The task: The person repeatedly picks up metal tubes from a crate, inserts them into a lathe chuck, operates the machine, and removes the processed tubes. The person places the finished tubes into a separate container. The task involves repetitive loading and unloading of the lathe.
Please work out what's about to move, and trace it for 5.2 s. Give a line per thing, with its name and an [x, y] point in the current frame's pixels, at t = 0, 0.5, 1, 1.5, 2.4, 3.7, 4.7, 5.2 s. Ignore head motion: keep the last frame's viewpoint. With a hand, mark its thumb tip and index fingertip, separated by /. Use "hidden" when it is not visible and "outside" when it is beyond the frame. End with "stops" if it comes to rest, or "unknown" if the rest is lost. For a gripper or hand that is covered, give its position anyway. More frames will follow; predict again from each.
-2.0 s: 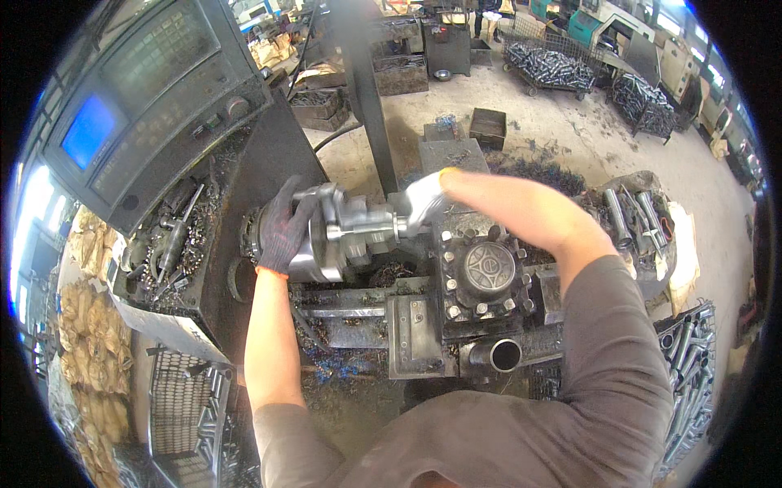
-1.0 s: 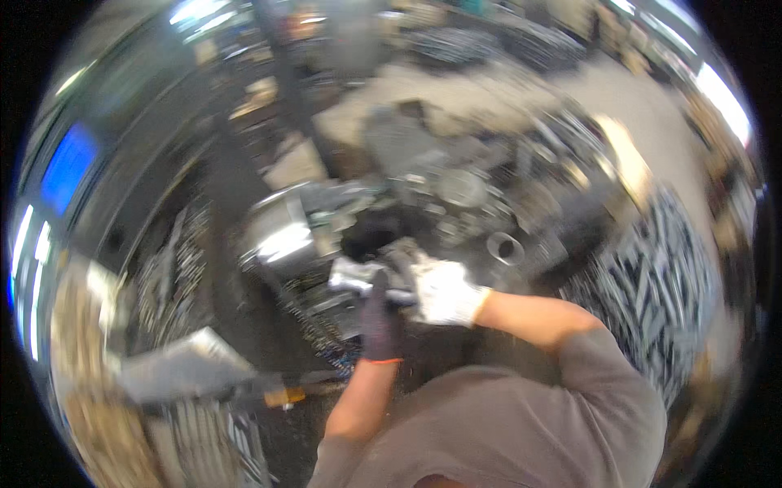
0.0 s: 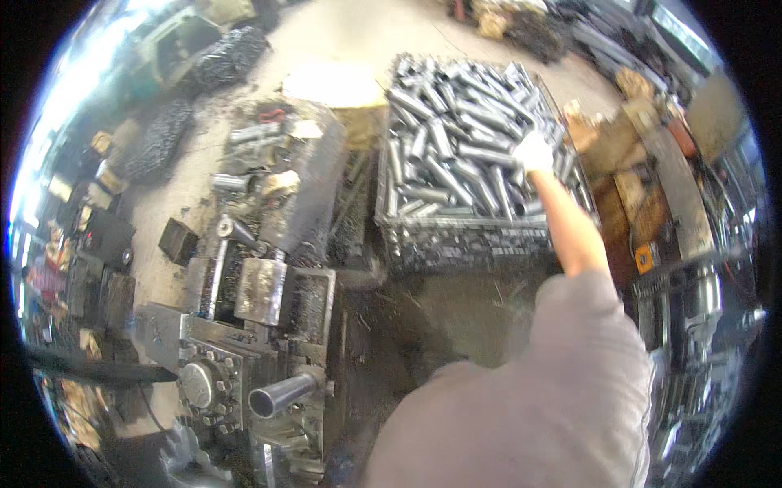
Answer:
steel tube: [285, 393] [295, 433] outside [160, 393] [182, 412] hidden hidden hidden
split metal sleeve: [303, 465] [325, 462] [268, 441] [166, 391] hidden hidden hidden hidden
left hand: [276, 438]/[269, 429] [289, 472]/[301, 448] outside/[262, 480] outside/[268, 480] outside [612, 275]/[611, 264] outside outside
right hand: [500, 150]/[512, 148] [309, 431]/[283, 417] [266, 454]/[266, 436] [165, 369]/[149, 372] [179, 399]/[158, 389] [484, 475]/[481, 478] outside outside

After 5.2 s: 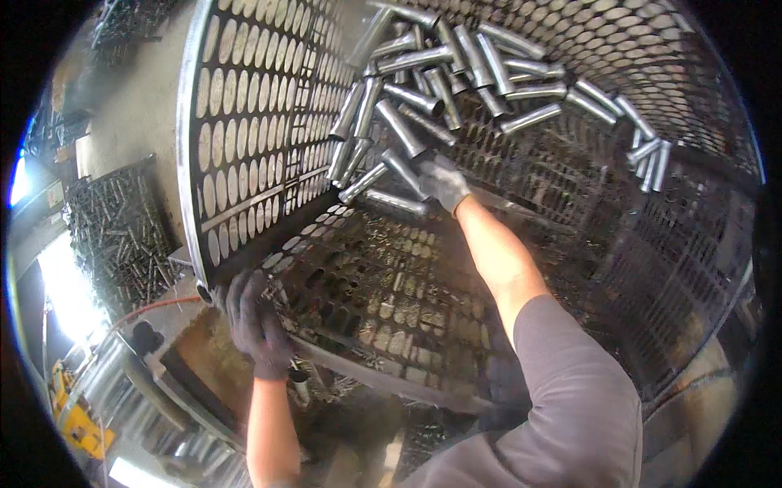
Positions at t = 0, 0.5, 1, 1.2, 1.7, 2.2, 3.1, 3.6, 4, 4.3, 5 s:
steel tube: [401, 128] [404, 130] [325, 403] [325, 478] outside [222, 463] stops
steel tube: hidden [394, 135] [292, 384] [306, 481] outside outside outside outside outside outside outside
split metal sleeve: hidden hidden hidden hidden hidden hidden [267, 477] outside outside outside outside
left hand: [266, 307]/[260, 280] [277, 311]/[272, 286] [319, 414]/[286, 362] outside/[300, 471] outside outside outside outside outside outside outside
right hand: [428, 166]/[430, 158] [417, 146]/[411, 145] [387, 447]/[366, 380] outside/[349, 466] outside [227, 459]/[215, 450] [274, 482]/[266, 469] outside outside/[356, 485] outside outside

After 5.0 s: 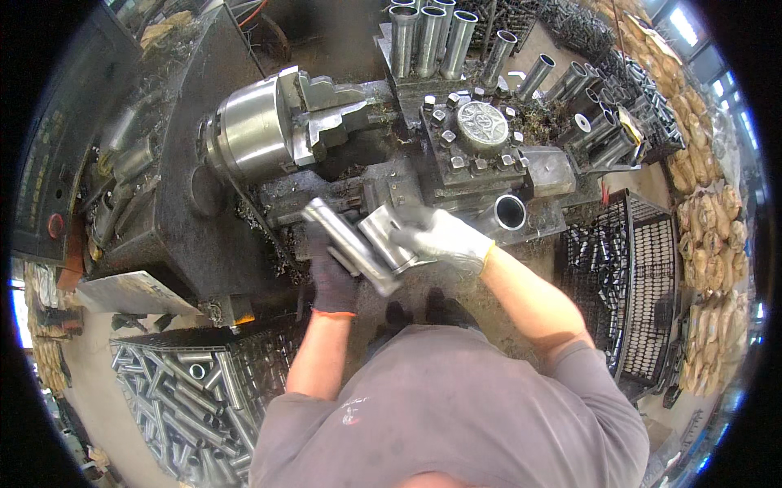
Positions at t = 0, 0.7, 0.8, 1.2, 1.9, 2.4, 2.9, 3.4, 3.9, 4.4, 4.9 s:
steel tube: [351, 246] [403, 52] [399, 84] [371, 114] [376, 103] [376, 103] [376, 103] hidden hidden hidden hidden
steel tube: [501, 216] [501, 216] [501, 216] [501, 216] [501, 216] [501, 216] [494, 225] [365, 481] outside outside outside
split metal sleeve: [391, 238] [420, 57] [398, 88] hidden hidden hidden hidden hidden hidden hidden hidden
left hand: [306, 225]/[342, 213] [366, 163]/[353, 160] [357, 183]/[347, 168] [242, 333]/[254, 326] [206, 333]/[194, 342] [94, 155]/[60, 157] [377, 384]/[373, 384] [444, 441]/[445, 440] [539, 429]/[536, 426] [584, 454]/[593, 445] outside
right hand: [394, 239]/[392, 223] [444, 74]/[422, 38] [432, 86]/[414, 65] [392, 132]/[378, 107] [504, 81]/[504, 55] [581, 223]/[584, 202] [485, 241]/[481, 216] [369, 456]/[332, 457] outside outside outside

